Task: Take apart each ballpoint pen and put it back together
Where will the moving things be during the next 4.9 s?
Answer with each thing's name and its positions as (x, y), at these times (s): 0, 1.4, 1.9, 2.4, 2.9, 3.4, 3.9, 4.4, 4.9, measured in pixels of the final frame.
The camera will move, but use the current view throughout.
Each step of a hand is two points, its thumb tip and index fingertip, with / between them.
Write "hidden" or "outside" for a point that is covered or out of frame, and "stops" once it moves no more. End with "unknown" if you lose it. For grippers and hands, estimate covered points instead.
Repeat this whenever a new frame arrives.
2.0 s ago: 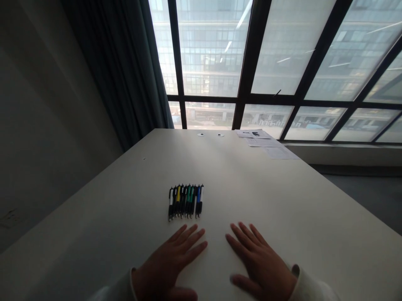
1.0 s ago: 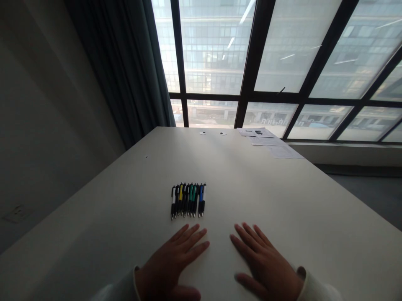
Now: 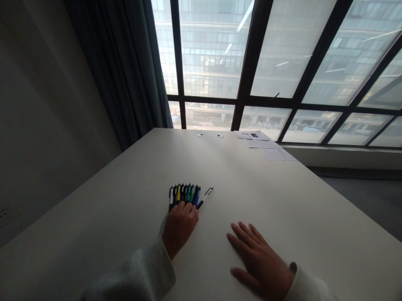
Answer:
white pen barrel with black grip: (203, 199) (249, 170) (249, 171) (251, 171) (255, 173) (259, 178) (257, 180) stops
left hand: (196, 211)/(196, 212) (199, 174)/(196, 167) (199, 175)/(194, 169) (201, 175)/(196, 170) (203, 174)/(202, 177) (204, 177)/(206, 190) (202, 176)/(204, 195) (203, 175)/(205, 198) (202, 175)/(202, 202)
right hand: (236, 273)/(227, 235) (281, 178)/(281, 169) (279, 181)/(282, 172) (282, 179)/(281, 170) (288, 175)/(285, 174) (288, 173)/(283, 183) (285, 174)/(279, 188) (286, 171)/(280, 193) (288, 169)/(282, 196)

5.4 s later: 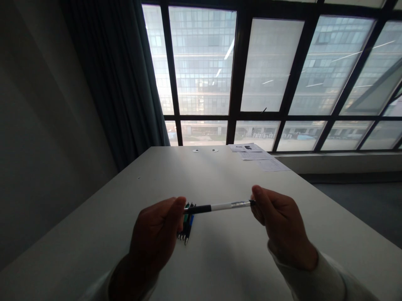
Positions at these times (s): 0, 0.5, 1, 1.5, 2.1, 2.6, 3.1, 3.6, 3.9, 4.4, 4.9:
white pen barrel with black grip: (219, 207) (219, 210) (219, 208) (220, 202) (218, 198) (194, 220) (213, 218) (214, 217) (217, 217) (215, 215) (212, 224)
silver pen tip cone: hidden hidden hidden hidden (185, 198) (187, 189) hidden hidden hidden (221, 213) (221, 222)
left hand: (182, 199)/(177, 233) (181, 198)/(176, 239) (182, 199)/(178, 234) (184, 199)/(187, 219) (185, 198)/(188, 202) (195, 208)/(202, 212) (213, 225)/(217, 215) (215, 224)/(216, 217) (218, 226)/(219, 214) (213, 222)/(218, 215) (219, 229)/(212, 227)
right hand: (253, 190)/(259, 215) (253, 191)/(260, 219) (252, 191)/(258, 215) (254, 189)/(258, 212) (253, 188)/(254, 207) (202, 253)/(214, 264) (227, 216)/(229, 230) (227, 220)/(224, 219) (226, 215)/(226, 221) (225, 216)/(222, 217) (224, 225)/(221, 225)

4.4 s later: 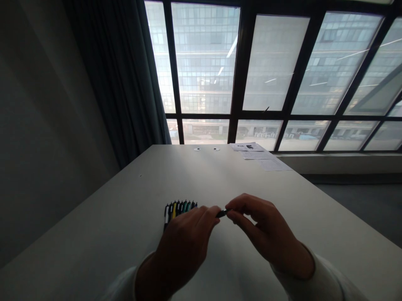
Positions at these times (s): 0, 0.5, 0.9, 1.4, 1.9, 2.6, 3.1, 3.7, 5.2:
white pen barrel with black grip: (219, 214) (216, 223) (217, 222) (216, 222) (216, 222) (220, 219) hidden hidden hidden
thin ink refill: hidden hidden hidden hidden hidden hidden (222, 220) (224, 220) (242, 242)
silver pen tip cone: (226, 212) (226, 221) (226, 219) (226, 218) (225, 219) (226, 217) hidden hidden (252, 253)
left hand: (217, 221)/(222, 214) (224, 228)/(216, 226) (222, 226)/(214, 230) (221, 226)/(214, 230) (220, 224)/(213, 228) (217, 221)/(218, 224) (220, 225)/(218, 228) (221, 225)/(219, 227) (234, 248)/(231, 257)
right hand: (229, 215)/(227, 216) (228, 224)/(226, 225) (226, 226)/(224, 223) (227, 223)/(222, 220) (229, 224)/(224, 223) (228, 221)/(222, 219) (253, 257)/(248, 261) (253, 253)/(248, 253) (264, 255)/(269, 261)

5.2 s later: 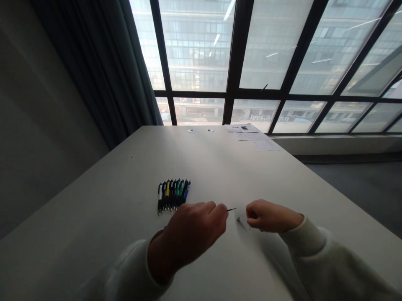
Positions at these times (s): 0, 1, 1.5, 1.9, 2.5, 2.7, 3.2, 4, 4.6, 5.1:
thin ink refill: (230, 210) (231, 210) (231, 210) (230, 210) (234, 208) (254, 197) (239, 249) (236, 226) (234, 225) hidden
left hand: (223, 215)/(219, 223) (225, 215)/(220, 223) (225, 215)/(220, 222) (224, 215)/(219, 222) (228, 215)/(223, 222) (224, 212)/(219, 220) (224, 213)/(218, 220) (223, 213)/(218, 219) (225, 213)/(219, 218) (217, 201)/(224, 203)
right hand: (251, 220)/(255, 225) (254, 228)/(244, 221) (252, 228)/(245, 223) (246, 228)/(242, 217) (244, 209)/(242, 206) (260, 185)/(264, 189) (234, 234)/(236, 240) (240, 236)/(239, 239) (237, 233)/(237, 236) unknown

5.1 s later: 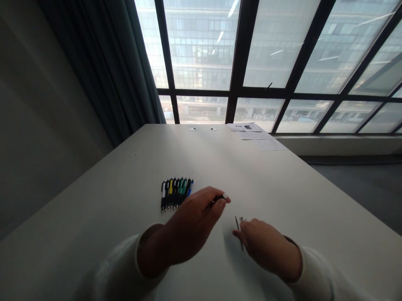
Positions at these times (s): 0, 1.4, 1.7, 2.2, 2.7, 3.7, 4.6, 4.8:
white pen barrel with black grip: (217, 200) (228, 244) (229, 240) (229, 240) (229, 240) (230, 240) (210, 210) (212, 212)
thin ink refill: hidden (240, 234) (240, 234) (240, 234) (240, 234) (240, 232) (242, 203) (242, 195)
left hand: (221, 200)/(228, 202) (235, 226)/(232, 218) (236, 223)/(231, 213) (225, 212)/(221, 215) (223, 219)/(211, 220) (237, 235)/(222, 239) (212, 205)/(212, 208) (213, 215)/(214, 214)

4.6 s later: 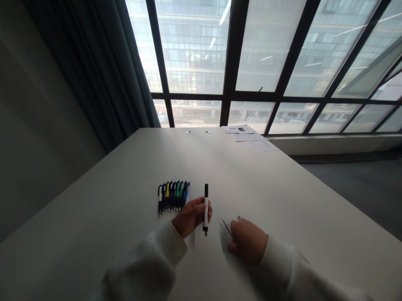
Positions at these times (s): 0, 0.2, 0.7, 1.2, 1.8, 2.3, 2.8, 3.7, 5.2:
white pen barrel with black grip: (206, 210) (208, 211) (222, 224) (221, 221) (220, 218) (221, 219) (221, 218) (221, 219) (222, 220)
thin ink refill: (236, 202) (236, 194) (245, 188) (235, 196) hidden hidden (221, 201) (226, 203) (227, 203)
small pen spring: (244, 221) (244, 221) (244, 221) (244, 221) (244, 221) (244, 221) (245, 221) (236, 198) hidden
left hand: (208, 204)/(208, 208) (209, 214)/(210, 213) (221, 230)/(224, 228) (221, 226)/(224, 226) (221, 222)/(223, 222) (222, 223)/(224, 222) (221, 221)/(224, 219) (222, 224)/(225, 222) (223, 224)/(225, 222)

